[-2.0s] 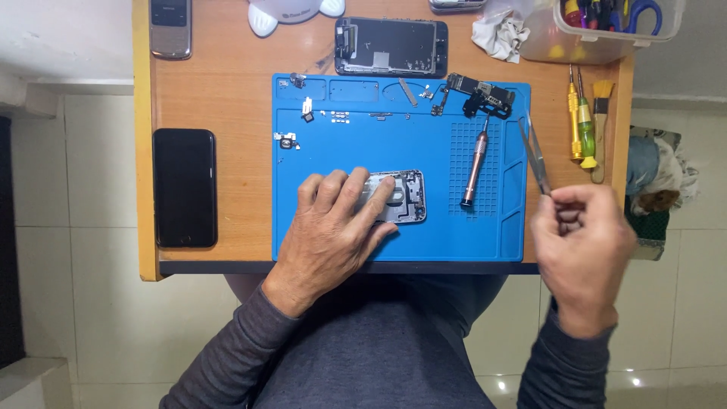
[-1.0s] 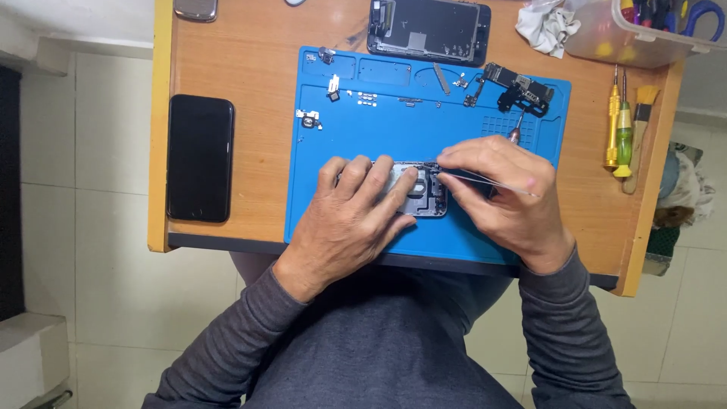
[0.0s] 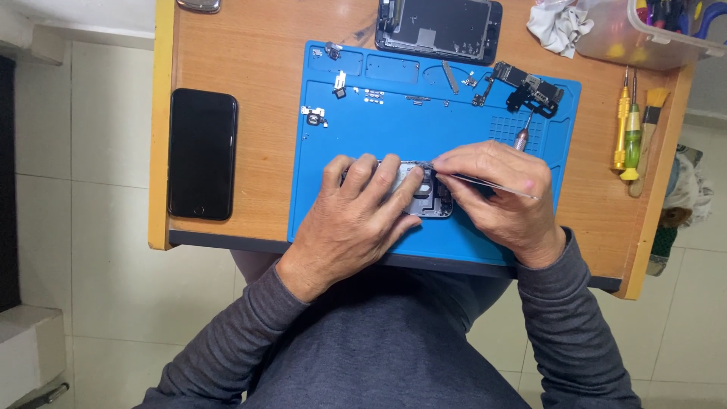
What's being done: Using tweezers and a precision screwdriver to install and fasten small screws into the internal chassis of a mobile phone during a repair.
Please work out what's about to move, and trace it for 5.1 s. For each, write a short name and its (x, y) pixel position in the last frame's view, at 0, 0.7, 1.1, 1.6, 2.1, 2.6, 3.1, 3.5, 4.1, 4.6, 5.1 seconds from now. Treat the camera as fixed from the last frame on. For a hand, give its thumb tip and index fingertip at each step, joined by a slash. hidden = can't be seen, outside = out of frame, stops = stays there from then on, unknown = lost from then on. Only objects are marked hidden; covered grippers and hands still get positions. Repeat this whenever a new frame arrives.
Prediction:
metal tweezers: (479, 183) (478, 182) (477, 180) (484, 179) (484, 175) (479, 177) (482, 180) (481, 180) (477, 179) (490, 179) (505, 180)
right hand: (439, 171)/(438, 167) (436, 169)/(436, 167) (434, 167)/(435, 165) (442, 166)/(443, 164) (440, 165)/(442, 163) (436, 167)/(437, 163) (437, 169)/(438, 165) (437, 168)/(438, 164) (434, 169)/(437, 165) (447, 169)/(451, 165) (455, 167)/(458, 163)

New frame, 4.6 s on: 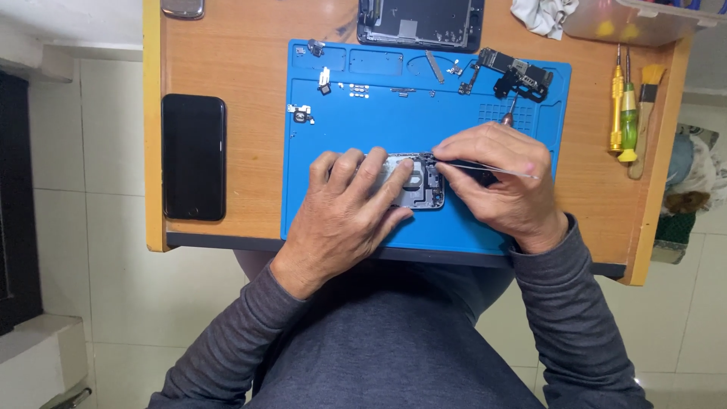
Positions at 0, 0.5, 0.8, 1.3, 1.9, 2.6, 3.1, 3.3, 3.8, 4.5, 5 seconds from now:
metal tweezers: (477, 167) (491, 162) (502, 151) (514, 160) (515, 165) (624, 205) (495, 209) (485, 198) (475, 193) (471, 196) (479, 195)
left hand: (414, 210)/(405, 162) (413, 206)/(403, 164) (410, 198)/(392, 159) (408, 214)/(381, 157) (401, 212)/(393, 175) (401, 196)/(381, 159) (396, 168)/(396, 168) (393, 169)/(392, 170) (388, 169)/(391, 173) (393, 171)/(398, 167) (391, 172)/(401, 164)
right hand: (434, 160)/(437, 155) (441, 157)/(444, 152) (457, 146)/(459, 140) (470, 149)/(472, 133) (473, 140)/(468, 129) (581, 173)/(592, 161) (449, 184)/(447, 177) (447, 175)/(446, 168) (439, 175)/(435, 171) (436, 177)/(431, 172) (438, 176)/(437, 170)

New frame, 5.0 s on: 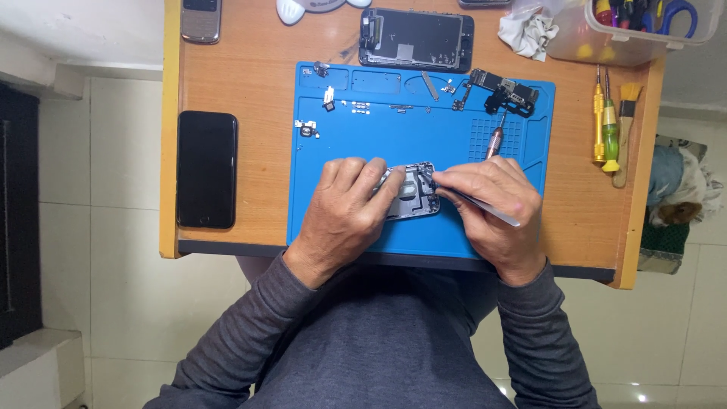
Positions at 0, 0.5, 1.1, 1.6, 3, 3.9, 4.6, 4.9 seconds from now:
metal tweezers: (470, 200) (470, 200) (476, 205) (475, 207) (580, 203) (575, 173) stops
left hand: (391, 181)/(399, 174) (393, 181)/(402, 172) (393, 174)/(400, 169) (399, 161)/(399, 170) (377, 171)/(369, 170) (383, 170)/(371, 177) (383, 168)/(380, 176) (382, 170)/(378, 177)
right hand: (434, 185)/(432, 179) (435, 185)/(433, 181) (438, 189)/(437, 182) (438, 191)/(437, 184) (583, 176)/(570, 165) (422, 175)/(425, 169) (408, 163)/(418, 168) (408, 166)/(420, 171)

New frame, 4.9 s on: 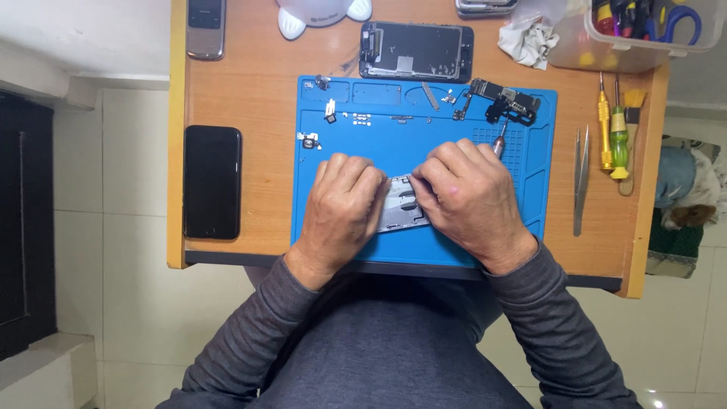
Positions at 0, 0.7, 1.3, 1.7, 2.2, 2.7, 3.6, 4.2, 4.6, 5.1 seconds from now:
open phone chassis: (394, 204) (387, 203) (391, 198) (397, 197) (396, 196) (410, 195) stops
rose-gold precision screwdriver: (499, 145) (499, 145) (499, 145) (499, 145) (495, 180) (544, 195) (555, 182) (546, 177) (549, 180) (527, 143)
left hand: (386, 178)/(382, 185) (395, 234)/(375, 179) (391, 223)/(372, 183) (401, 227)/(384, 173) (402, 226)/(385, 167) (436, 181)/(419, 127) (449, 200)/(437, 139) (437, 177)/(420, 124) (439, 180)/(428, 128) (437, 173)/(429, 123)
right hand: (412, 174)/(424, 179) (410, 177)/(419, 177) (564, 193)/(566, 186) (506, 220)/(507, 197) (469, 210)/(476, 198) (547, 208)/(544, 195) (530, 193)/(516, 181) (514, 181)/(515, 176) (516, 180)/(515, 178) (500, 157)/(497, 152)

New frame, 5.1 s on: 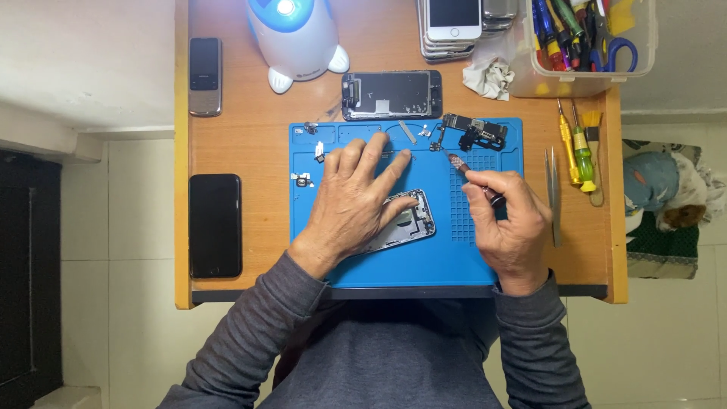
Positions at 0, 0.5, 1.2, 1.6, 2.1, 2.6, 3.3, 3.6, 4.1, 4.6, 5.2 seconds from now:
rose-gold precision screwdriver: (471, 177) (459, 185) (450, 185) stops
left hand: (418, 200)/(406, 156) (410, 193)/(398, 163) (415, 192)/(402, 153) (408, 189)/(396, 161) (408, 188)/(398, 159) (413, 190)/(407, 155) (405, 189)/(398, 163) (413, 188)/(407, 154) (413, 188)/(403, 153) (415, 189)/(404, 156) (397, 189)/(392, 168)
right hand: (471, 182)/(469, 177) (459, 192)/(455, 184) (454, 192)/(446, 183) (448, 194)/(441, 185) (452, 190)/(445, 180) stops

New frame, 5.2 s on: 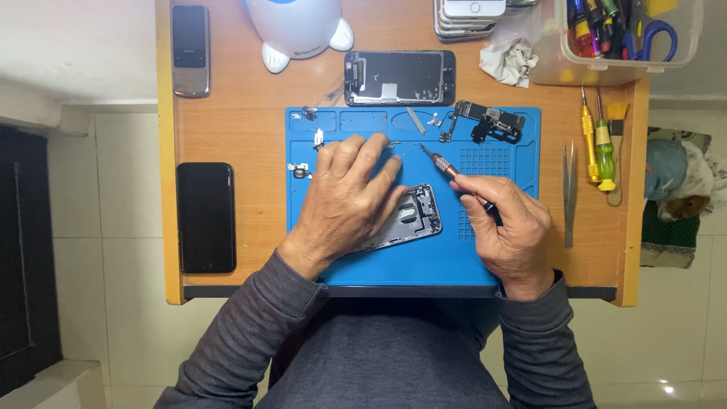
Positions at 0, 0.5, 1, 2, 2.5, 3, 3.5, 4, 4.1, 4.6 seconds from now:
rose-gold precision screwdriver: (460, 180) (454, 186) (452, 187) (479, 182) (478, 182) (471, 188) (457, 195) (491, 183) (494, 174) (466, 175)
left hand: (403, 185)/(399, 162) (401, 180)/(396, 169) (386, 166)/(386, 164) (400, 155)/(415, 162) (400, 157)/(415, 165) (402, 159)/(408, 166) (392, 150)/(404, 158) (381, 142)/(392, 150) (376, 140)/(387, 147) (376, 140)/(386, 147)
right hand: (463, 190)/(458, 180) (459, 197)/(453, 186) (457, 196)/(450, 185) (510, 189)/(493, 180) (506, 189)/(491, 179) (495, 198)/(482, 187) (471, 212)/(466, 195) (507, 200)/(498, 184) (510, 189)/(502, 173) (477, 186)/(473, 175)

